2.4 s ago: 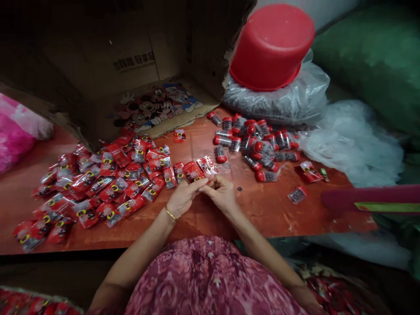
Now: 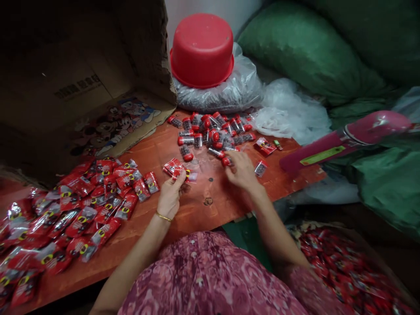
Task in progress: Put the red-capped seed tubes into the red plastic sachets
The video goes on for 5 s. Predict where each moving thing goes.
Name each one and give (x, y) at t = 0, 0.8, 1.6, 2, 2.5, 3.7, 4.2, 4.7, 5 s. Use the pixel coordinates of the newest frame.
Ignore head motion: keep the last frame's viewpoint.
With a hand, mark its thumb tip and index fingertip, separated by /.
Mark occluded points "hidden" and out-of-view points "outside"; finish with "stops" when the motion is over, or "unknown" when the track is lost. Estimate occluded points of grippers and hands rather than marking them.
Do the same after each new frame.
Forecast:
red plastic sachet: (187, 175) (189, 182) (186, 182) (188, 187) (189, 178) (176, 180) (167, 182) (127, 173) (148, 162)
red-capped seed tube: (229, 161) (212, 194) (209, 198) (206, 196) (203, 191) (185, 187) (173, 188) (131, 175) (151, 161)
red-capped seed tube: (186, 153) (186, 153) (186, 153) (186, 153) (186, 153) (186, 153) (186, 153) (186, 153) (202, 160)
left hand: (188, 172)/(187, 177) (192, 178)/(193, 184) (186, 175)/(189, 179) (189, 179)/(190, 185) (195, 185)/(194, 186) (184, 183)/(184, 187) (171, 188)/(176, 193) (121, 173)/(132, 171) (155, 173)/(163, 175)
right hand: (225, 167)/(221, 158) (213, 194)/(209, 195) (210, 199)/(206, 199) (206, 197)/(203, 198) (201, 192)/(198, 191) (185, 190)/(188, 187) (171, 194)/(167, 179) (173, 158)/(173, 149) (200, 166)/(196, 160)

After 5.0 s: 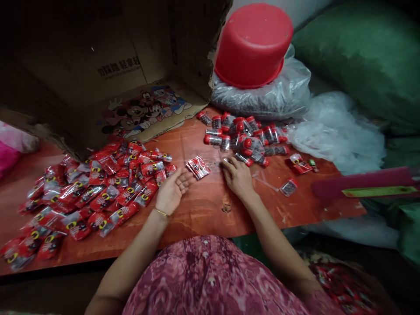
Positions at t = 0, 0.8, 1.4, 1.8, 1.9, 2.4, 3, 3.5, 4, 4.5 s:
red-capped seed tube: (226, 163) (243, 180) (243, 180) (243, 180) (243, 180) (243, 179) (244, 191) (235, 201) (231, 204) (226, 195)
red plastic sachet: hidden (203, 163) (216, 153) (217, 164) (215, 169) (213, 174) (212, 177) (215, 182) (214, 183) (212, 178)
left hand: (181, 167)/(188, 170) (205, 166)/(206, 165) (205, 168)/(205, 164) (217, 167)/(214, 173) (218, 169)/(214, 175) (217, 173)/(211, 175) (216, 174)/(211, 178) (220, 179)/(213, 182) (217, 177)/(213, 183) (223, 184)/(214, 178)
right hand: (224, 168)/(221, 161) (214, 172)/(212, 168) (219, 160)/(215, 167) (226, 166)/(224, 179) (222, 170)/(219, 182) (244, 179)/(231, 172) (242, 197)/(243, 187) (233, 210)/(233, 194) (230, 213)/(230, 196) (224, 203)/(226, 189)

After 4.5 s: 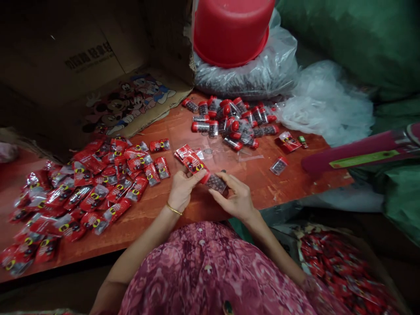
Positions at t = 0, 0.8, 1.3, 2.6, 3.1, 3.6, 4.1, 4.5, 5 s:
red-capped seed tube: (213, 181) (202, 176) (202, 178) (211, 183) hidden hidden hidden hidden hidden
red plastic sachet: (198, 166) (186, 161) (186, 164) (214, 170) (213, 177) (214, 175) (212, 172) (208, 167) (212, 171)
left hand: (208, 170)/(200, 166) (203, 165)/(203, 164) (205, 168)/(205, 167) (208, 180)/(211, 174) (209, 182)/(212, 172) (207, 181)/(211, 174) (209, 182)/(208, 167) (208, 178)/(210, 175) (209, 183)/(211, 170)
right hand: (212, 189)/(213, 175) (198, 183)/(200, 168) (197, 184)/(198, 170) (214, 183)/(211, 184) (212, 181)/(212, 181) (207, 183)/(209, 174) (206, 180)/(210, 181) (207, 182)/(211, 178) (211, 178)/(210, 175)

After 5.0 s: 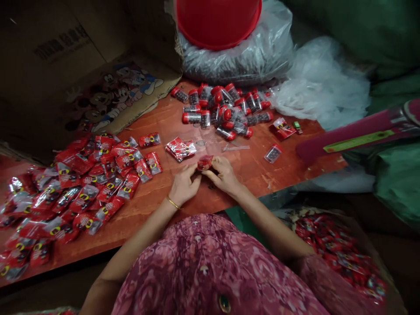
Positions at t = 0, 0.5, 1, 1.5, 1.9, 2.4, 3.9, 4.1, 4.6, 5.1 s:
red-capped seed tube: hidden (201, 174) (203, 174) (204, 188) (201, 184) (225, 160) (227, 161) (224, 164) (224, 158) (224, 158)
red plastic sachet: (205, 164) (192, 160) (186, 153) (204, 159) (199, 156) (203, 158) (207, 164) (204, 165) (204, 163) (209, 158)
left hand: (202, 176)/(203, 163) (192, 155)/(191, 167) (184, 144)/(185, 152) (204, 150)/(202, 163) (197, 149)/(198, 159) (203, 155)/(204, 166) (205, 164)/(202, 164) (203, 161)/(200, 164) (198, 162)/(200, 168) (201, 164)/(194, 163)
right hand: (203, 171)/(203, 169) (198, 176)/(195, 176) (205, 179)/(199, 175) (196, 188)/(194, 189) (196, 187)/(192, 181) (213, 165)/(219, 158) (214, 160)/(220, 158) (211, 163)/(217, 160) (213, 156)/(218, 157) unknown

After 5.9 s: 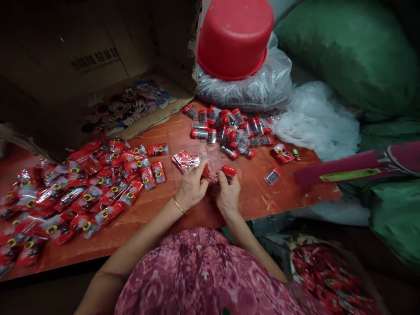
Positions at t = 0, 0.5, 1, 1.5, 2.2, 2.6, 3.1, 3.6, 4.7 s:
red-capped seed tube: (228, 174) (224, 175) (217, 175) (221, 183) (221, 186) (219, 185) (214, 196) (211, 191) (217, 180)
red plastic sachet: (208, 173) (213, 174) (201, 172) (195, 169) (197, 174) (197, 173) (199, 176) (201, 177) (210, 166)
left hand: (203, 178)/(209, 158) (207, 180)/(217, 162) (203, 163)/(212, 167) (191, 161)/(200, 160) (193, 165)/(203, 164) (193, 166)/(202, 166) (198, 165)/(204, 166) (210, 170)/(212, 172) (213, 177)/(218, 185)
right hand: (217, 172)/(220, 171) (214, 175)/(219, 170) (209, 174)/(213, 174) (224, 180)/(218, 176) (228, 184)/(218, 182) (226, 187)/(215, 182) (217, 190)/(210, 194) (214, 189)/(209, 195) (221, 183)/(219, 180)

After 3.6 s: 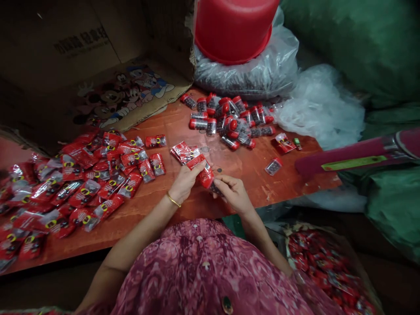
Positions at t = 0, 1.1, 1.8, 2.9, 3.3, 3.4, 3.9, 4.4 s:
red-capped seed tube: (211, 183) (217, 171) (213, 171) hidden hidden hidden hidden hidden
red plastic sachet: (201, 168) (209, 157) (203, 158) (212, 166) (214, 168) (214, 168) (212, 163) (213, 164)
left hand: (210, 161)/(212, 163) (214, 168)/(218, 176) (216, 163)/(214, 161) (219, 173)/(218, 165) (219, 174)/(218, 165) (219, 175)/(218, 165) (216, 170)/(216, 165) (216, 170)/(215, 168)
right hand: (214, 180)/(209, 187) (221, 174)/(219, 171) (216, 176)/(211, 174) (222, 171)/(217, 168) (221, 170)/(217, 170) (220, 170)/(218, 172) (218, 169)/(217, 174) (220, 169)/(215, 171)

